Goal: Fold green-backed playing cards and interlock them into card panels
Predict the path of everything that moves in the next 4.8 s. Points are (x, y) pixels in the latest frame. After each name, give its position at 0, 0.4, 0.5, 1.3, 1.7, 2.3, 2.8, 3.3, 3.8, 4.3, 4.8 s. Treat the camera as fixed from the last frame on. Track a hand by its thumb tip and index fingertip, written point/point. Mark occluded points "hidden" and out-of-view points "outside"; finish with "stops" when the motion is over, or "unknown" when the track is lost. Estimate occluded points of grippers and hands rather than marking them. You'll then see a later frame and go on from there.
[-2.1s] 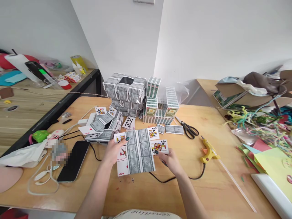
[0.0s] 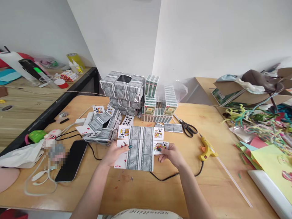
queen playing card: (161, 148) (160, 148) (161, 148) (161, 147) (161, 147) (157, 148) (156, 147) stops
left hand: (132, 148)/(132, 141) (131, 147)/(132, 142) (131, 147)/(132, 141) (133, 146)/(132, 140) (131, 146)/(132, 141) (131, 144)/(125, 135) (142, 152)/(145, 146) stops
right hand: (159, 149)/(158, 151) (159, 149)/(157, 151) (159, 149)/(157, 151) (158, 148)/(158, 151) (159, 149)/(158, 150) (155, 150)/(155, 149) (155, 149)/(154, 146) (153, 149)/(153, 148) (157, 147)/(157, 151) stops

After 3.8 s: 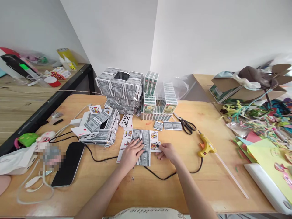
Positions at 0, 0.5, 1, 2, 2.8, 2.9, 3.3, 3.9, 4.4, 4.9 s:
ten of spades playing card: (126, 120) (126, 120) (126, 120) (126, 120) (125, 120) (126, 121) (128, 122) (160, 147) (159, 152) (158, 153)
left hand: (143, 151)/(146, 145) (143, 150)/(146, 145) (144, 150)/(146, 146) (144, 151)/(146, 146) (143, 151)/(146, 148) (143, 151)/(146, 147) (143, 151)/(146, 146) (146, 149)/(147, 141) (145, 148)/(149, 140) (146, 149)/(150, 141)
right hand: (157, 146)/(157, 150) (157, 146)/(157, 150) (154, 146)/(156, 151) (155, 146)/(158, 151) (126, 128)/(125, 125) (127, 129)/(126, 127) (134, 126)/(132, 127) (166, 149)/(165, 144) (166, 152)/(161, 148) (162, 149)/(157, 148)

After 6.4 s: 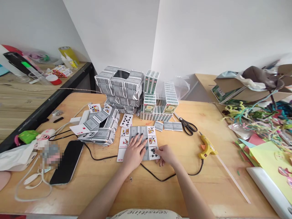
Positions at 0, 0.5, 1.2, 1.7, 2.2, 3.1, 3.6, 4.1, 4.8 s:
interlocked playing card panel: (138, 143) (138, 143) (138, 143) (139, 143) (141, 146) (105, 149) (123, 151) (139, 149) (138, 147)
queen playing card: (152, 141) (152, 141) (152, 141) (152, 141) (155, 147) (123, 158) (131, 167) (137, 165) (138, 163)
ten of spades playing card: (154, 153) (154, 153) (154, 153) (154, 153) (153, 161) (110, 175) (116, 179) (127, 167) hidden
black number playing card: (126, 120) (126, 120) (126, 120) (126, 120) (126, 120) (127, 119) (146, 125) (168, 139) (165, 142)
left hand: (145, 149)/(148, 141) (145, 149)/(148, 140) (145, 148)/(148, 140) (141, 155)/(140, 164) (138, 162)/(136, 173) (96, 156)/(93, 149) (111, 154)/(111, 150) (131, 146)/(126, 135) (153, 161)/(156, 138)
right hand: (154, 150)/(157, 156) (154, 150)/(156, 156) (153, 150)/(159, 159) (151, 130)/(150, 131) (144, 131)/(147, 132) (126, 129)/(125, 127) (150, 127)/(149, 127) (169, 142)/(169, 142) (168, 141)/(167, 138)

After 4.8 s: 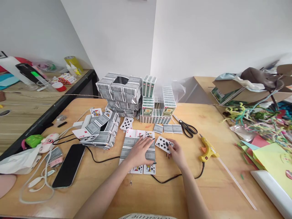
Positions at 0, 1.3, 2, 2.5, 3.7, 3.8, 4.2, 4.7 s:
black number playing card: (164, 145) (161, 141) (160, 140) (158, 140) (157, 141) stops
left hand: (153, 164)/(155, 140) (154, 160)/(153, 141) (154, 160)/(153, 142) (154, 159)/(153, 142) (154, 160)/(153, 142) (154, 160)/(153, 142) (152, 157)/(153, 142) (152, 156)/(153, 142)
right hand: (168, 144)/(167, 140) (164, 140)/(160, 137) (162, 139)/(160, 136) (161, 139)/(158, 137) (159, 141)/(160, 145) (159, 141)/(160, 145) (131, 131)/(132, 129) (125, 127)/(124, 127)

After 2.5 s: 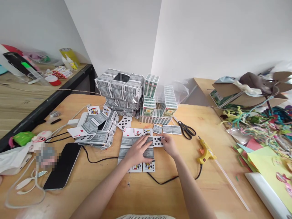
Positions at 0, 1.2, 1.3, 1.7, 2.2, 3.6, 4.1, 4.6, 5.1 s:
black spades number playing card: (125, 123) (125, 123) (125, 123) (125, 123) (125, 120) (164, 138) (163, 151) stops
right hand: (160, 140)/(157, 137) (158, 142)/(159, 146) (158, 142)/(159, 146) (130, 131)/(131, 129) (123, 127)/(122, 126) (173, 137)/(170, 139) (168, 150)/(166, 147) (167, 152)/(162, 148) (167, 150)/(161, 148)

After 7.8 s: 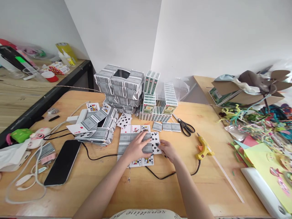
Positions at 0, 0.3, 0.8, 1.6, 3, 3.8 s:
interlocked playing card panel: (136, 146) (136, 146) (136, 146) (139, 145) (153, 144) (144, 131)
queen playing card: (136, 163) (136, 163) (136, 163) (136, 161) (163, 157) (157, 130)
ten of spades playing card: hidden hidden hidden hidden (153, 165) (160, 140)
black number playing card: (155, 137) (155, 137) (155, 137) (156, 136) (164, 123) (133, 120)
black spades number playing card: (156, 148) (157, 148) (157, 148) (157, 147) (172, 132) (146, 116)
green-backed playing card: (124, 120) (124, 120) (124, 120) (124, 120) (129, 134) (136, 141)
left hand: (149, 154)/(152, 140) (149, 154)/(152, 140) (150, 154)/(152, 141) (139, 142)/(139, 132) (124, 122)/(122, 113) (136, 125)/(133, 130)
right hand: (157, 145)/(155, 144) (156, 144)/(155, 143) (155, 145)/(154, 143) (158, 142)/(155, 144) (173, 137)/(169, 135) (139, 139)/(140, 143)

